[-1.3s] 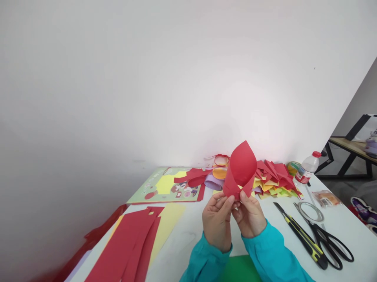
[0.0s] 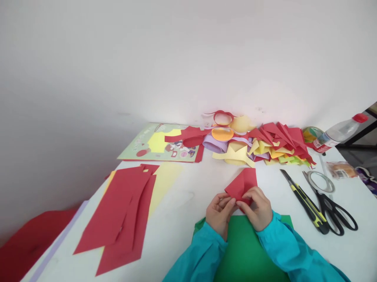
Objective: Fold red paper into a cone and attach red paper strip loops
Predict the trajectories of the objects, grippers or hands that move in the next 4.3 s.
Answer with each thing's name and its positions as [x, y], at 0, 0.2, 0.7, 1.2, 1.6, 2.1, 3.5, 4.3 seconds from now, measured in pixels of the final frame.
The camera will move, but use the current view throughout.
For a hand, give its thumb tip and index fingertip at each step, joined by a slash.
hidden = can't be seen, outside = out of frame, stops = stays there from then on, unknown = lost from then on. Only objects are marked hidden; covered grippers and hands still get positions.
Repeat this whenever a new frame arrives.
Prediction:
red paper cone: [243, 183] [243, 182] [245, 184] [246, 186] [245, 187] [241, 185] [236, 175] [235, 177]
right hand: [239, 200]/[242, 201] [238, 199]/[243, 201] [239, 199]/[244, 205] [240, 200]/[242, 205] [244, 198]/[245, 200] [255, 201]/[255, 204] [251, 191]/[239, 194] [242, 201]/[238, 201]

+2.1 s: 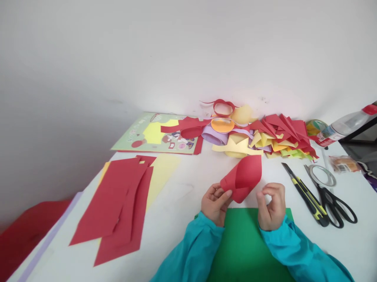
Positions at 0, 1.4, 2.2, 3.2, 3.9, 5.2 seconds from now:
red paper cone: [243, 178] [237, 168] [236, 169] [239, 172] [240, 174] [241, 178]
left hand: [231, 191]/[225, 185] [232, 191]/[232, 191] [234, 191]/[232, 195] [231, 192]/[236, 194] [231, 194]/[236, 194] [227, 191]/[231, 192]
right hand: [257, 194]/[257, 198] [252, 184]/[240, 187] [244, 195]/[239, 194] [244, 193]/[234, 195] [243, 194]/[236, 196] [245, 193]/[240, 191]

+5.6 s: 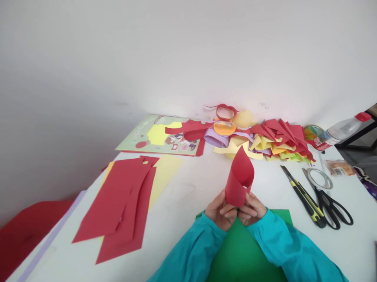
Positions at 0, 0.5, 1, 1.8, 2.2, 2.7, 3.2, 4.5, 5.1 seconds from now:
left hand: [227, 191]/[230, 191] [230, 199]/[233, 193] [234, 199]/[234, 196] [232, 197]/[234, 196] [232, 197]/[234, 194] [234, 200]/[237, 197] [235, 198]/[233, 195] [232, 196]/[233, 194] [233, 196]/[234, 193]
right hand: [246, 194]/[242, 192] [247, 193]/[240, 191] [242, 198]/[238, 193] [247, 197]/[239, 196] [245, 197]/[237, 197] [245, 198]/[235, 200] [244, 199]/[236, 191] stops

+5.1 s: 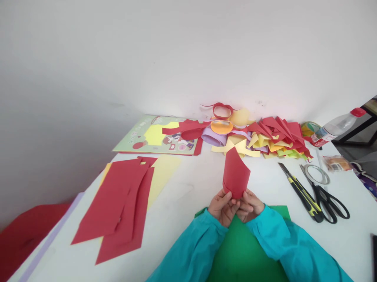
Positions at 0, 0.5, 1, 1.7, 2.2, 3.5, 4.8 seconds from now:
red paper cone: [236, 175] [236, 177] [236, 178] [232, 176] [236, 182] [238, 182] [238, 180]
left hand: [231, 193]/[232, 190] [231, 195]/[233, 191] [233, 198]/[234, 194] [230, 194]/[234, 193] [234, 199]/[236, 198] [231, 199]/[236, 196] [232, 198]/[231, 199]

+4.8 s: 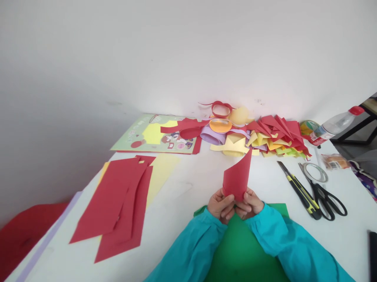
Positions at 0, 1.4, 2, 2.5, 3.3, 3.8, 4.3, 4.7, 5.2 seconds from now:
left hand: [231, 196]/[230, 197] [228, 194]/[230, 195] [227, 199]/[236, 197] [225, 194]/[235, 197] [229, 193]/[233, 193] [229, 192]/[232, 194] [229, 192]/[233, 191] [229, 191]/[234, 192] [223, 183]/[234, 189]
right hand: [245, 194]/[237, 191] [245, 196]/[235, 191] [246, 194]/[236, 193] [246, 187]/[238, 192] [243, 188]/[237, 185] [241, 191]/[234, 190] [243, 185]/[236, 184] [243, 186]/[235, 186] [245, 188]/[237, 190]

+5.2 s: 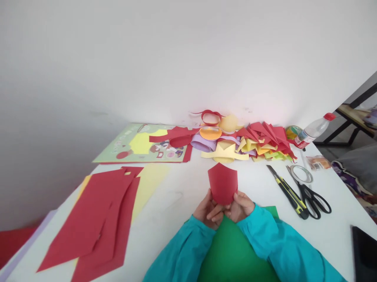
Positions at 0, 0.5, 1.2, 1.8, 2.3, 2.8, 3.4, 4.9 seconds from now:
red paper cone: [223, 183] [231, 236] [238, 253] [231, 250] [245, 229] [230, 157] [232, 160] [212, 188]
left hand: [213, 190]/[224, 195] [216, 194]/[220, 207] [237, 202]/[226, 210] [240, 201]/[228, 209] [238, 198]/[234, 203] [218, 173]/[217, 158] [228, 178]/[228, 165] [202, 209]/[198, 220]
right hand: [235, 193]/[227, 196] [244, 191]/[244, 208] [247, 203]/[245, 193] [238, 197]/[237, 191] [244, 184]/[238, 179] [247, 172]/[239, 166] [239, 176]/[234, 170] [228, 197]/[234, 202]

